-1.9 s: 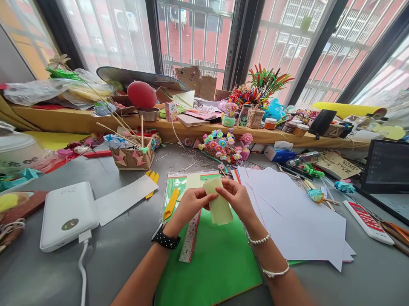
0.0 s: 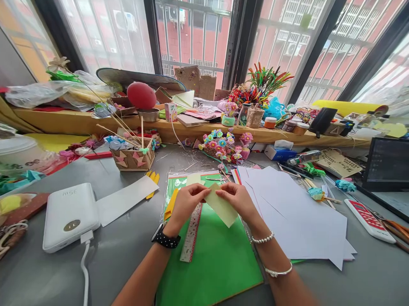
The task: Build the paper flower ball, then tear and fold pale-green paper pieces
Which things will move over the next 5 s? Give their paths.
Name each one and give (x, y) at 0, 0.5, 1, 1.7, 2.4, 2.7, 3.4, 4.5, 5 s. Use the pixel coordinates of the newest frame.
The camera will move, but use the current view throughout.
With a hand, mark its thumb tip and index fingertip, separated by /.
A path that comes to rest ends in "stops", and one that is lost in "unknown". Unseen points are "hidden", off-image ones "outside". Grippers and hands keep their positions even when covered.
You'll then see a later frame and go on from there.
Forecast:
pale-green paper piece: (222, 206) (218, 208) (218, 210) (211, 195) (211, 196) (213, 197) (213, 192) (213, 197) (214, 193)
left hand: (211, 190)/(211, 195) (211, 189)/(212, 192) (213, 192)/(213, 195) (207, 185)/(205, 188) (211, 188)/(209, 190) (212, 190)/(212, 192) (206, 185)/(207, 187) (210, 190)/(211, 191) (206, 186)/(207, 187)
right hand: (217, 191)/(217, 194) (214, 194)/(214, 198) (213, 195)/(212, 199) (217, 188)/(217, 192) (215, 190)/(214, 192) (217, 189)/(214, 191) (226, 184)/(223, 186) (219, 189)/(215, 191) (229, 180)/(225, 179)

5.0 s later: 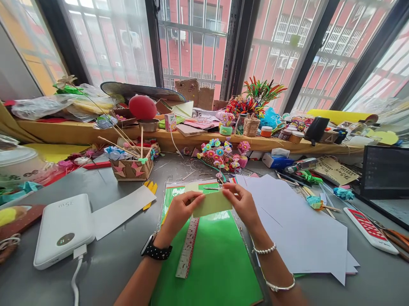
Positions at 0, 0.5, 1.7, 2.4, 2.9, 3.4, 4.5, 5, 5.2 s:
pale-green paper piece: (212, 204) (215, 205) (210, 203) (212, 204) (210, 207) (212, 208) (209, 197) stops
left hand: (204, 197)/(205, 198) (204, 197)/(207, 195) (203, 200)/(206, 200) (205, 200)/(207, 200) (206, 202)/(209, 202) (206, 202)/(209, 202) (199, 194)/(200, 196) (203, 195)/(200, 184) (210, 202)/(207, 183)
right hand: (226, 190)/(223, 189) (225, 194)/(222, 196) (235, 189)/(233, 190) (218, 199)/(216, 202) (215, 201)/(213, 203) (221, 197)/(218, 196) (235, 188)/(230, 189) (216, 196)/(216, 206) (214, 199)/(215, 207)

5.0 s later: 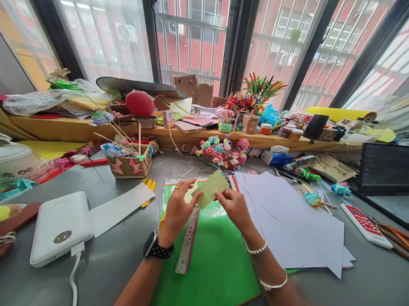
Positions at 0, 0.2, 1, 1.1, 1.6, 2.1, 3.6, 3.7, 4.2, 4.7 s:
pale-green paper piece: (210, 190) (209, 191) (213, 198) (215, 197) (209, 195) (213, 199) (213, 206) (213, 206) (214, 215) (214, 220)
left hand: (201, 192)/(199, 181) (209, 199)/(206, 180) (217, 204)/(219, 192) (218, 205)/(219, 196) (208, 197)/(210, 187) (212, 199)/(213, 196) (210, 201)/(213, 202) (211, 201)/(214, 202) (208, 194)/(207, 196) (209, 195)/(209, 195)
right hand: (215, 193)/(215, 203) (213, 196)/(214, 204) (216, 193)/(215, 201) (216, 194)/(214, 201) (219, 193)/(218, 202) (219, 193)/(213, 189) (216, 196)/(210, 196) (216, 197)/(210, 196) (216, 195)/(214, 197) (216, 194)/(213, 197)

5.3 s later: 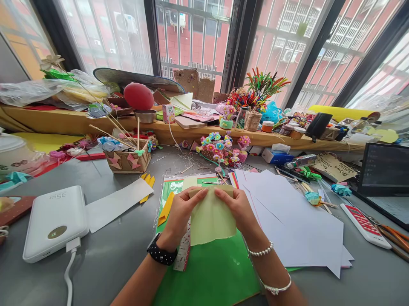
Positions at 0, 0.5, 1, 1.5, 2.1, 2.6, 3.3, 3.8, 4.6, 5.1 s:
pale-green paper piece: (212, 217) (211, 212) (209, 213) (210, 206) (210, 204) (210, 204) (211, 204) (210, 203) stops

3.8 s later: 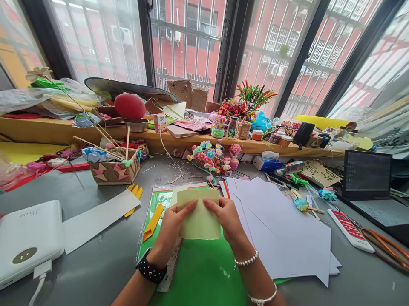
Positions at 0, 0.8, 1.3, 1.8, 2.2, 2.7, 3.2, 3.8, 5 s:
pale-green paper piece: (199, 214) (199, 214) (198, 212) (198, 213) (200, 211) (200, 212) (199, 212) (197, 207) (199, 201)

